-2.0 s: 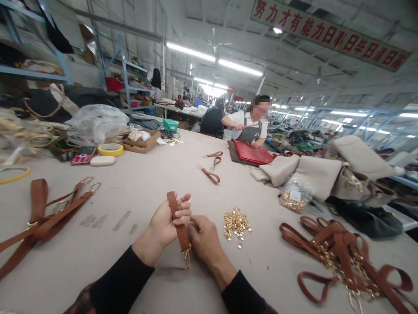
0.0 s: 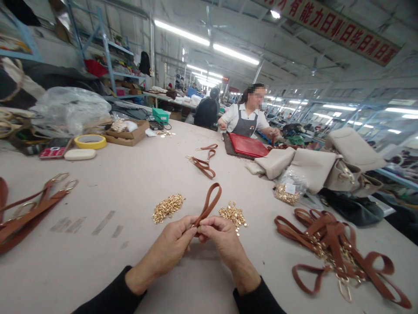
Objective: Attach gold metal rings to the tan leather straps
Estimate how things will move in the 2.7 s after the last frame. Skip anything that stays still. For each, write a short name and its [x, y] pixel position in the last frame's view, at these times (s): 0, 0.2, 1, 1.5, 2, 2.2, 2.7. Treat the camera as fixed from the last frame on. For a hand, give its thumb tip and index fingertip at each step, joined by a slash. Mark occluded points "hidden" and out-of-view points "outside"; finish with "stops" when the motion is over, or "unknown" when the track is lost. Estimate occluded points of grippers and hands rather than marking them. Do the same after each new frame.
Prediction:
tan leather loop strap with gold clasp: [207, 208] [208, 207] [214, 207] [203, 199] [214, 215] [220, 221] [217, 222]
left hand: [202, 227]/[210, 224] [201, 228]/[210, 223] [202, 230]/[208, 217] [194, 216]/[199, 218] [205, 235]/[209, 223] [209, 240]/[209, 233] [210, 243]/[215, 240]
right hand: [199, 227]/[199, 227] [199, 227]/[203, 228] [201, 223]/[208, 221] [243, 237]/[238, 229] [243, 241]/[233, 235] [235, 239]/[232, 237] [214, 239]/[212, 244]

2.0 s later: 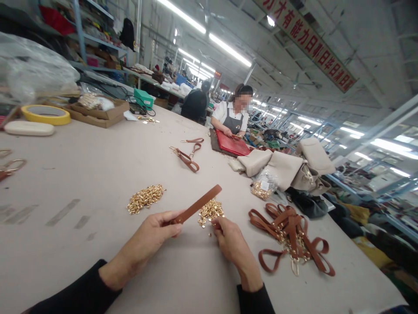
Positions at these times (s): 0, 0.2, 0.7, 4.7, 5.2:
tan leather loop strap with gold clasp: outside outside outside [10, 203] [67, 203]
left hand: [185, 226]/[190, 215] [188, 231]/[189, 224] [190, 233]/[195, 230] [18, 207]/[20, 211] [70, 205]/[71, 210]
right hand: [220, 231]/[212, 226] [213, 229]/[210, 227] [194, 229]/[191, 234] [165, 242]/[160, 229] [139, 227]/[142, 211]

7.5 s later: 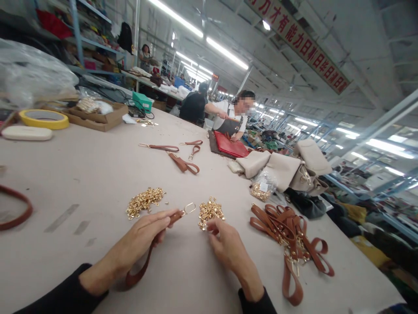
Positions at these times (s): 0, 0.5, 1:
left hand: [173, 217]/[181, 211] [182, 225]/[182, 227] [182, 223]/[181, 231]
right hand: [213, 235]/[207, 229] [215, 238]/[209, 239] [188, 229]/[186, 231]

